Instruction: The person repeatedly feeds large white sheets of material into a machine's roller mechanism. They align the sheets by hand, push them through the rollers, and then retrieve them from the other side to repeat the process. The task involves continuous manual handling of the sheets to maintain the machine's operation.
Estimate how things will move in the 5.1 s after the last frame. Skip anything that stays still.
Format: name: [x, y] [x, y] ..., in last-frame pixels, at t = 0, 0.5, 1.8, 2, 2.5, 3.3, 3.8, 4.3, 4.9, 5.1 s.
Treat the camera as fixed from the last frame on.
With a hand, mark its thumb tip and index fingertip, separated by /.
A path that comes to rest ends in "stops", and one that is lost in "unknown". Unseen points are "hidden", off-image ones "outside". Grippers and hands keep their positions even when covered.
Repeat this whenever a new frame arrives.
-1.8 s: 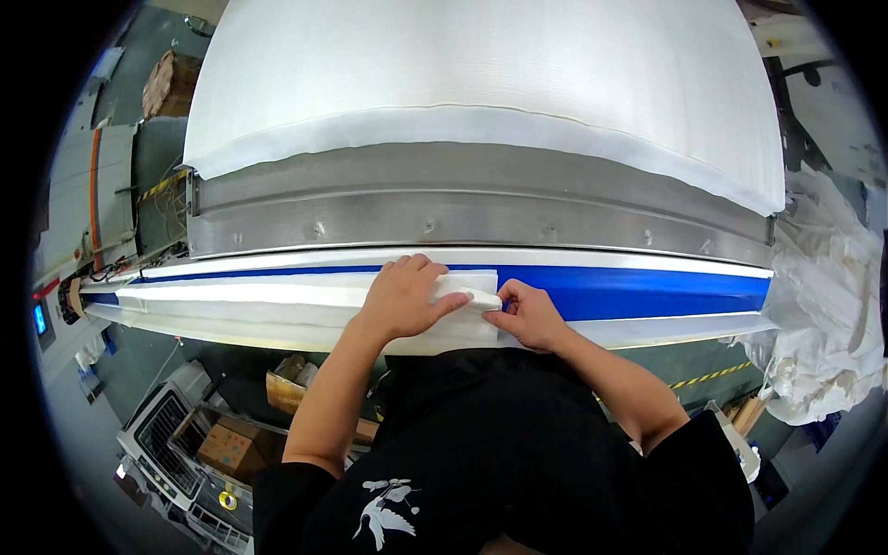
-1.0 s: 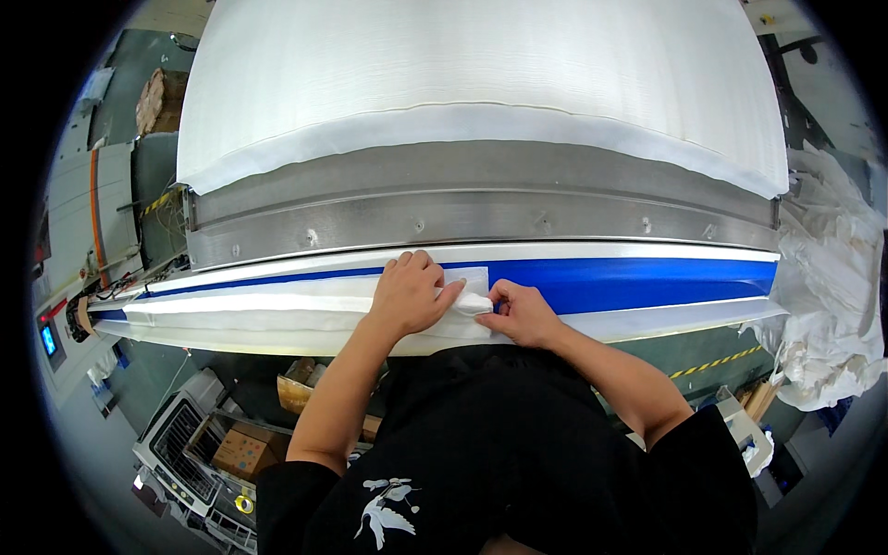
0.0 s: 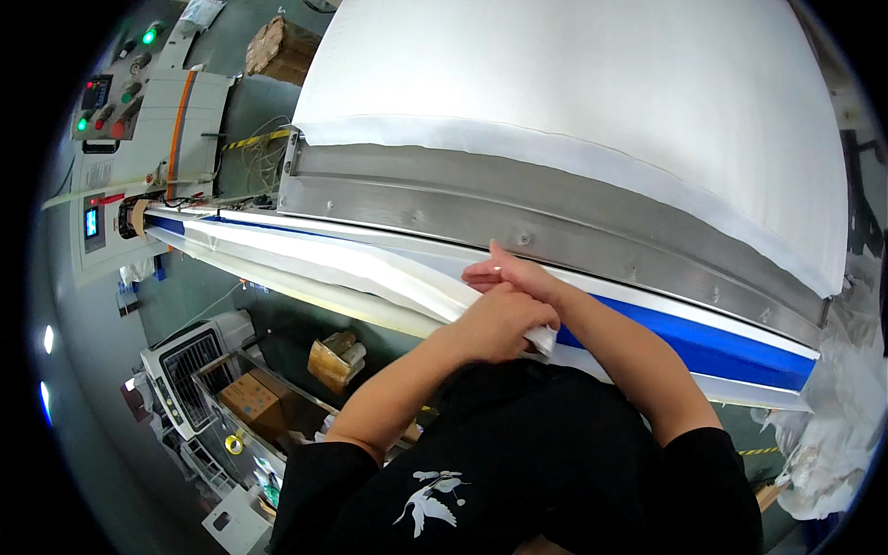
white pleated sheet bundle: [354, 265] [320, 260] [191, 216] [191, 216] hidden hidden hidden hidden hidden hidden
white pleated sheet bundle: hidden hidden [419, 128] [412, 128] [398, 127] [511, 160] [627, 199] [642, 222] [597, 276] [569, 330]
left hand: [527, 338]/[552, 326] [489, 280]/[491, 254] [383, 167]/[373, 152] [383, 168]/[372, 152] [327, 136]/[315, 114] [305, 159]/[313, 131] [295, 141]/[299, 139] [279, 154]/[279, 150] [238, 203]/[256, 189] [264, 258]/[273, 255]
right hand: [493, 243]/[466, 274] [545, 278]/[510, 313] [341, 103]/[349, 101] [341, 101]/[349, 99] [341, 98]/[349, 95] [489, 139]/[505, 145] [794, 250]/[791, 265] [819, 306]/[821, 299] [838, 367]/[838, 350] [812, 392]/[810, 381]

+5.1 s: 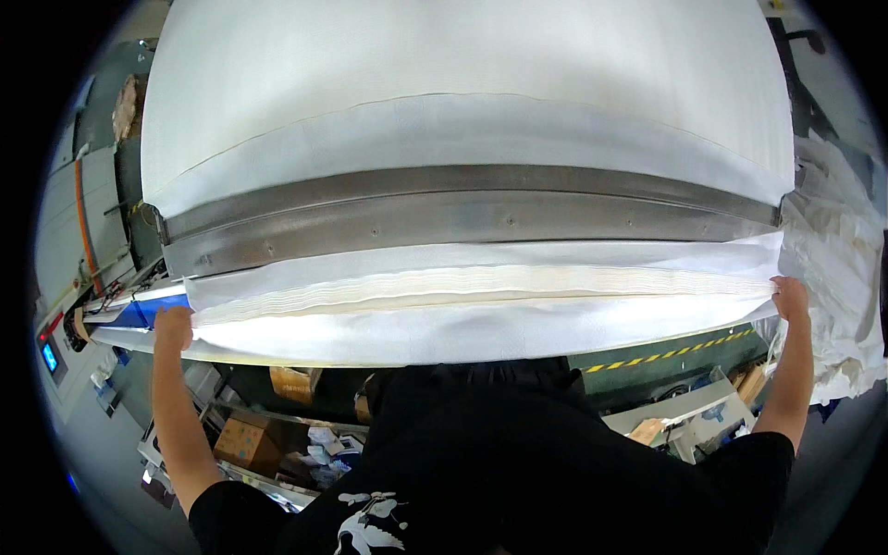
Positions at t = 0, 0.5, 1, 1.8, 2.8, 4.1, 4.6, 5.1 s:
white pleated sheet bundle: [479, 291] [420, 305] [477, 278] [284, 295] [284, 295] hidden hidden hidden
white pleated sheet bundle: hidden hidden hidden hidden [347, 118] [401, 128] [480, 141] [519, 165]
left hand: [183, 325]/[189, 316] [184, 316]/[184, 317] [219, 251]/[217, 243] [230, 200]/[219, 190] [202, 199]/[182, 189] [184, 218]/[177, 197] [182, 197]/[186, 191] [165, 209]/[165, 210]
right hand: [779, 292]/[774, 279] [759, 304]/[759, 306] [701, 310]/[699, 285] [517, 183]/[526, 181] [184, 148]/[189, 143] [251, 160]/[266, 148] [714, 137]/[712, 151] [770, 194]/[770, 182]

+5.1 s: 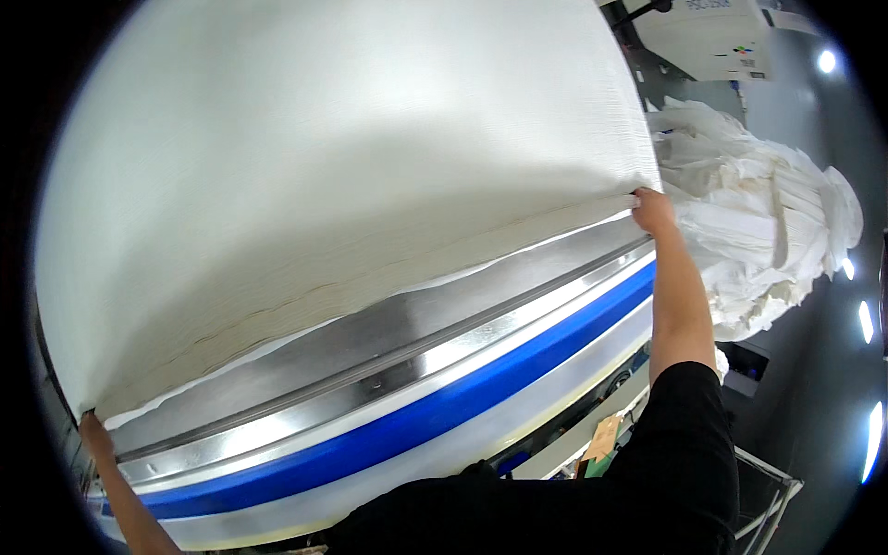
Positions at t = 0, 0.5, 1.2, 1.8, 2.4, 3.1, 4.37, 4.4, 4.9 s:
white pleated sheet bundle: [375, 275] [311, 343] [374, 446] [380, 409] [312, 460] hidden hidden hidden hidden
right hand: [640, 205]/[637, 191] [694, 209]/[690, 200] [659, 304]/[660, 304] [619, 340]/[616, 321] [515, 413]/[514, 386] [475, 407]/[485, 394] [82, 377]/[84, 368] stops

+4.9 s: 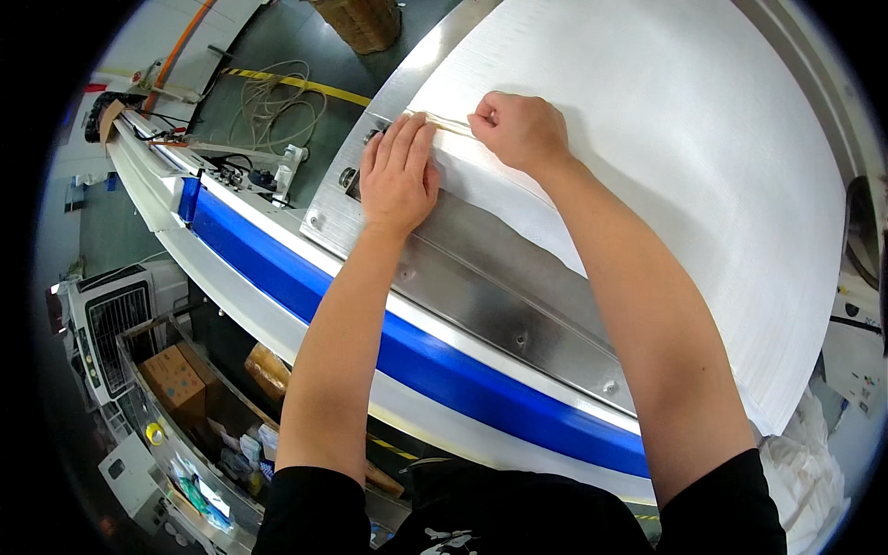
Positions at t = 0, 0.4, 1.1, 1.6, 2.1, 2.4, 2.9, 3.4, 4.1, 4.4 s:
white pleated sheet bundle: [552, 222] [555, 240] [675, 334] [694, 366] [728, 379] [654, 436] [583, 445] [499, 406] [165, 183] [165, 183]
left hand: [427, 159]/[432, 124] [408, 173]/[415, 150] [351, 134]/[358, 125] [322, 123]/[329, 118] [311, 124]/[332, 111] [262, 240]/[282, 231] [284, 301]/[280, 295] [288, 238]/[289, 217] [353, 258]/[352, 239] [458, 223]/[479, 191]
right hand: [479, 119]/[485, 120] [475, 142]/[480, 141] [758, 398]/[749, 405] [762, 434]/[764, 428] [781, 463]/[785, 451] [749, 492]/[751, 481] [716, 500]/[716, 501] [705, 502]/[707, 497] [686, 473]/[693, 468] [688, 446]/[690, 446]

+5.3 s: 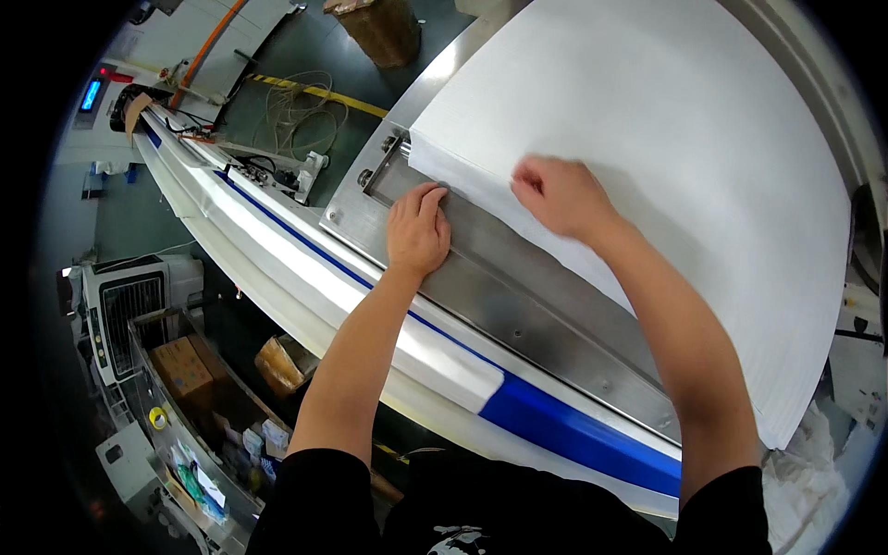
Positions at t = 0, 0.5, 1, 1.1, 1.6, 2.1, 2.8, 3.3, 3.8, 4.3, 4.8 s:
white pleated sheet bundle: hidden [562, 230] [555, 226] [553, 226] [547, 247] [613, 311] [637, 358] [670, 356] [583, 447] [531, 419] [639, 459]
left hand: [439, 212]/[442, 192] [439, 214]/[445, 191] [434, 165]/[443, 126] [434, 166]/[443, 129] [417, 186]/[421, 165] [391, 168]/[405, 154] [335, 133]/[342, 126] [318, 144]/[336, 131] [286, 293]/[291, 287] [313, 243]/[307, 233] [627, 410]/[641, 406]
right hand: [522, 185]/[528, 185] [477, 132]/[484, 135] [480, 129]/[486, 130] [480, 128]/[487, 129] [478, 158]/[484, 160] [742, 392]/[736, 397] [764, 448]/[767, 444] [780, 483]/[784, 472] [725, 516]/[724, 514] [717, 517]/[718, 518] [706, 515]/[706, 507]

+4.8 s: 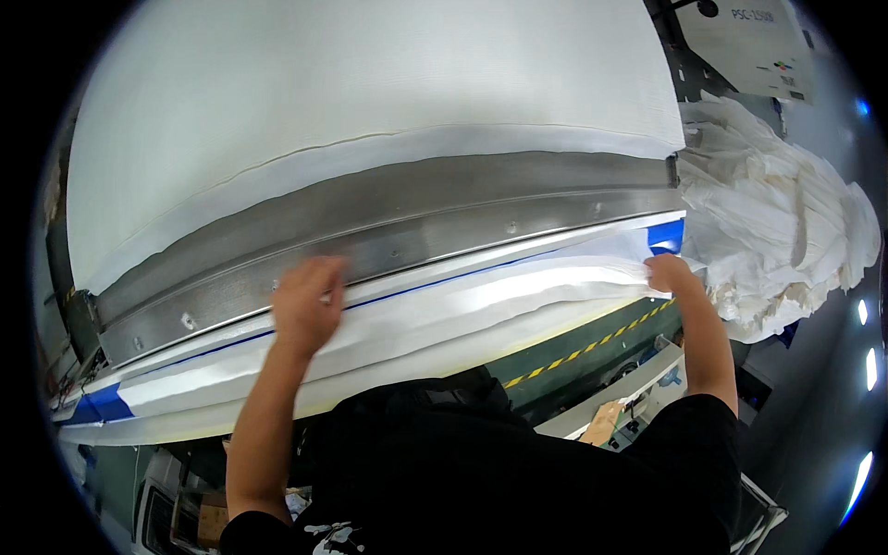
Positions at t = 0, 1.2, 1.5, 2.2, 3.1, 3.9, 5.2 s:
white pleated sheet bundle: [409, 314] [251, 365] [251, 365] [251, 365] [251, 365] hidden hidden
white pleated sheet bundle: hidden hidden hidden hidden [146, 237] [230, 204] [360, 166]
left hand: [335, 281]/[342, 265] [250, 304]/[249, 289] [155, 295]/[145, 282] [151, 282]/[139, 269] [101, 279]/[83, 269] [106, 309]/[101, 279] [79, 322]/[82, 301]
right hand: [652, 279]/[648, 269] [509, 302]/[529, 302] [483, 284]/[501, 283] [100, 250]/[104, 241] [98, 236]/[102, 227] [234, 187]/[256, 175] [703, 168]/[696, 156]

